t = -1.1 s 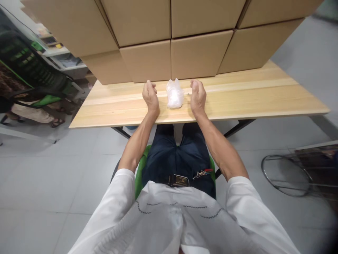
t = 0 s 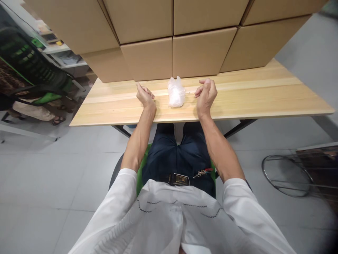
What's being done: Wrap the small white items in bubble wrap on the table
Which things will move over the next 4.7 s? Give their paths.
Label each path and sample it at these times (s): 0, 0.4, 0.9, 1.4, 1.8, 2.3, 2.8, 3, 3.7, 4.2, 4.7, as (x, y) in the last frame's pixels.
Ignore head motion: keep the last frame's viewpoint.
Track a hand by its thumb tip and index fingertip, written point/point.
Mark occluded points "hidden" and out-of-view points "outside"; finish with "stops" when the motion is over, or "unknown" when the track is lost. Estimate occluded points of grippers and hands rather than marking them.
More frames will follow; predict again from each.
translucent bubble wrap sheet: (176, 93) (176, 93) (176, 93) (174, 92) (175, 92) (180, 92) (178, 91) (181, 82) (178, 106) (175, 106) (168, 102)
right hand: (211, 76)/(197, 83) (202, 75)/(195, 84) (215, 82)/(211, 91) (169, 95)/(173, 82) (174, 95)/(174, 89) (205, 78)/(200, 78) (181, 88)/(184, 82) (184, 87)/(184, 79) (184, 108)/(179, 101) (179, 101)/(182, 105) (168, 102)/(164, 88)

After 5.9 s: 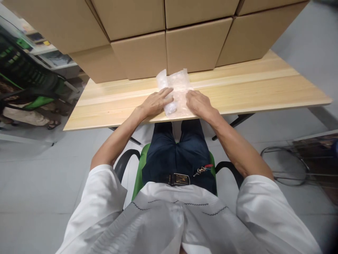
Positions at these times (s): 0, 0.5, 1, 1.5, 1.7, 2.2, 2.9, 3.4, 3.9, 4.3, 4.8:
translucent bubble wrap sheet: (175, 93) (174, 92) (172, 93) (177, 92) (183, 92) (190, 91) (183, 89) (185, 88) (187, 94) (183, 91) (179, 95)
small white rounded case: hidden (164, 108) (154, 109) (158, 105) (158, 105) (165, 105) (183, 98) hidden hidden hidden (203, 99)
left hand: (165, 106)/(174, 101) (153, 104)/(162, 103) (147, 106)/(157, 100) (145, 107)/(150, 104) (148, 107)/(150, 108) (159, 107)/(167, 95) (149, 113)/(154, 112) (149, 91)/(154, 86) (168, 96)/(161, 88) (163, 94)/(156, 87) (163, 94)/(157, 87)
right hand: (186, 99)/(182, 99) (191, 98)/(187, 98) (200, 97)/(196, 96) (207, 93)/(205, 94) (215, 90)/(213, 92) (168, 109)/(164, 105) (184, 100)/(181, 97) (176, 96)/(173, 92) (180, 89)/(178, 87) (178, 90)/(181, 89) (179, 86)/(179, 80)

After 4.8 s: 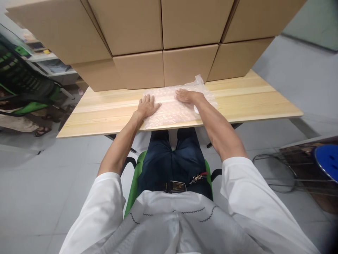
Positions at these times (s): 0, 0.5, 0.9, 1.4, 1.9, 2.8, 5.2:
translucent bubble wrap sheet: (175, 105) (177, 105) (177, 105) (177, 105) (177, 105) (172, 105) (53, 168)
small white rounded case: (196, 109) (196, 109) (194, 109) (217, 94) (221, 96) stops
left hand: (160, 104)/(154, 97) (158, 103)/(152, 96) (167, 102)/(164, 95) (168, 108)/(166, 101) (169, 106)/(167, 98) (147, 112)/(143, 105) (31, 151)/(37, 150)
right hand: (175, 97)/(175, 92) (197, 92)/(196, 91) (189, 110)/(191, 105) (213, 90)/(213, 92) (185, 93)/(187, 86) (198, 104)/(201, 99) (44, 130)/(83, 131)

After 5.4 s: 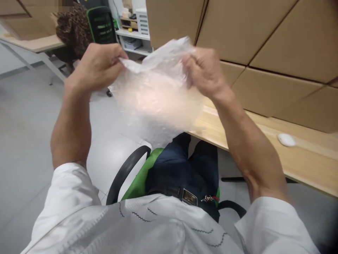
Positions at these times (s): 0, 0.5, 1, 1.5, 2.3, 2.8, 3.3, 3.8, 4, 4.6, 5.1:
translucent bubble wrap sheet: (157, 93) (254, 80) (269, 90) (227, 119) (228, 122) (228, 122) (228, 122) (228, 122) (228, 122) (228, 122) (244, 128)
small white rounded case: (286, 140) (286, 140) (286, 140) (286, 140) (286, 140) (286, 140) (286, 140) (286, 140) (286, 140) (284, 136) (208, 121)
left hand: (139, 64)/(140, 64) (207, 46)/(210, 51) (205, 64)/(207, 63) (184, 102)/(189, 100) (200, 115)/(199, 108) (205, 105)/(205, 99) (203, 107)/(202, 100) (202, 107)/(200, 100) (202, 106)/(200, 100) (205, 107)/(202, 100) (198, 107)/(200, 100)
right hand: (178, 47)/(187, 74) outside/(322, 27) (283, 68)/(278, 74) (203, 129)/(196, 129) (218, 124)/(224, 119) (206, 110)/(206, 102) (230, 113)/(237, 108) (215, 116)/(219, 110) (229, 130)/(233, 123) (282, 130)/(283, 132) (204, 122)/(201, 114)

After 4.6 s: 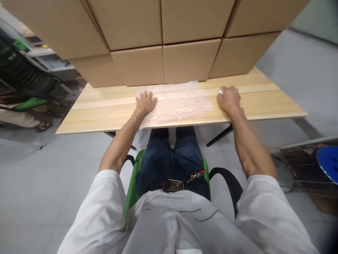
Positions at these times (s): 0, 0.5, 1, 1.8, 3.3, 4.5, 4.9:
translucent bubble wrap sheet: (173, 103) (181, 104) (173, 107) (177, 102) stops
small white rounded case: (221, 92) (160, 111) (156, 112) (161, 111) (163, 120) (171, 113) (172, 115)
left hand: (156, 98)/(152, 92) (150, 100)/(149, 93) (152, 126)/(154, 111) (156, 118)/(161, 117) (173, 112)/(172, 113) (170, 114)/(172, 111) (173, 112)/(170, 113)
right hand: (218, 89)/(221, 89) (158, 113)/(153, 106) (149, 111)/(155, 107) (162, 110)/(159, 108) (165, 123)/(164, 118) (174, 113)/(172, 107) (185, 115)/(181, 108)

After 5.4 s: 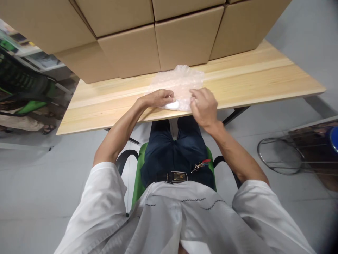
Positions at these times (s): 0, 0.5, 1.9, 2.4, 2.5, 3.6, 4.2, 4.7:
small white rounded case: (172, 105) (168, 105) (179, 99) hidden hidden hidden hidden hidden
left hand: (173, 102)/(170, 103) (167, 100)/(169, 98) (172, 105)/(175, 96) (176, 102)/(174, 102) (176, 100)/(174, 102) (180, 101)/(180, 95) (183, 100)/(183, 94) (175, 95)/(174, 96)
right hand: (189, 100)/(184, 91) (169, 108)/(166, 101) (179, 91)/(179, 94) (180, 93)/(178, 94) (177, 99)/(174, 96) (187, 87)/(185, 93) (194, 87)/(191, 82) (186, 96)/(183, 91)

